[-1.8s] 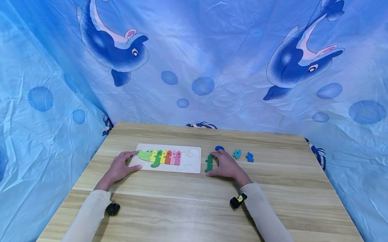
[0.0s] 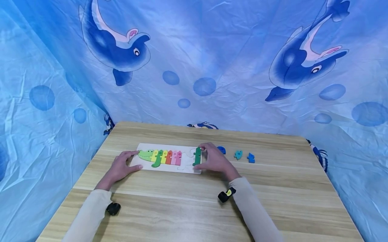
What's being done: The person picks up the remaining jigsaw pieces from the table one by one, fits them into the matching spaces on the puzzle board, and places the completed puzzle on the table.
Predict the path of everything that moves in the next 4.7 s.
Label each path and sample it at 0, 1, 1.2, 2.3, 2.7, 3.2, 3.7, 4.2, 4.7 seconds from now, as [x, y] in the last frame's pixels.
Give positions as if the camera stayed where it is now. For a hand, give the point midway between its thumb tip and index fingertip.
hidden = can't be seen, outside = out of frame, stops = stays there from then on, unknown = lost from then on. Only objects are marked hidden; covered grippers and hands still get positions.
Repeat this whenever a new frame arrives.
dark green crocodile leg puzzle piece: [198, 157] [189, 156] [188, 157] [184, 159] stops
right hand: [193, 158] [183, 158] [182, 158] [178, 161] [178, 161] [177, 162] [182, 156] [197, 149] [217, 146]

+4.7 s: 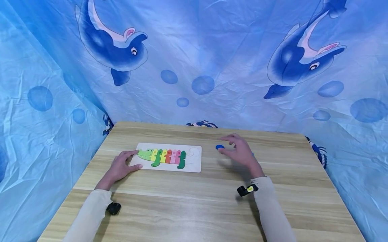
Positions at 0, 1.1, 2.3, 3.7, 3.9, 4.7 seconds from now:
blue notched puzzle piece: [250, 156] [250, 156] [250, 156] [236, 149] [233, 148] [217, 147]
right hand: [216, 145] [248, 153] [248, 157] [233, 151] [230, 150] [212, 150]

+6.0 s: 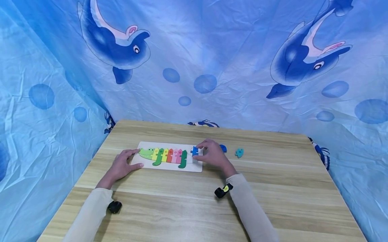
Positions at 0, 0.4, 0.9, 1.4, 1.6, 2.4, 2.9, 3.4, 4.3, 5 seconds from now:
blue notched puzzle piece: [195, 151] [192, 154] [190, 156] stops
right hand: [190, 154] [187, 157] [185, 159] [185, 160] [184, 160] [184, 160] [192, 152] [215, 142] [237, 146] [237, 152]

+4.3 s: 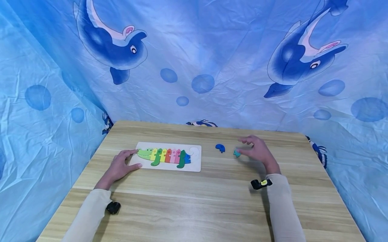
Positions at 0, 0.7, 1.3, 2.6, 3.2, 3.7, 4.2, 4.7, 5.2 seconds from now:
teal puzzle piece: [237, 153] [238, 152] [238, 152] [237, 151] [229, 149] [220, 146] [212, 146] [204, 149] [197, 154]
right hand: [235, 146] [235, 152] [234, 153] [232, 153] [225, 152] [216, 148] [207, 148] [198, 151] [191, 156]

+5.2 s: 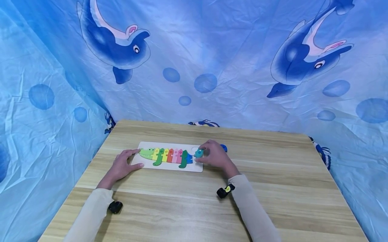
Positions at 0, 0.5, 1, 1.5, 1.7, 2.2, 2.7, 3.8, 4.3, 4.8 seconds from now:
right hand: [193, 156] [191, 158] [190, 159] [191, 159] [190, 160] [191, 160] [198, 152] [222, 147] stops

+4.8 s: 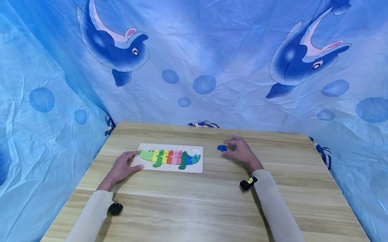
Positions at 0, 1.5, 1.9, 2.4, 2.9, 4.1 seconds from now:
dark blue curved tail puzzle piece: [222, 148] [222, 148] [222, 148] [216, 145] [207, 144] [196, 148]
right hand: [220, 149] [220, 151] [220, 150] [214, 148] [204, 148] [193, 151]

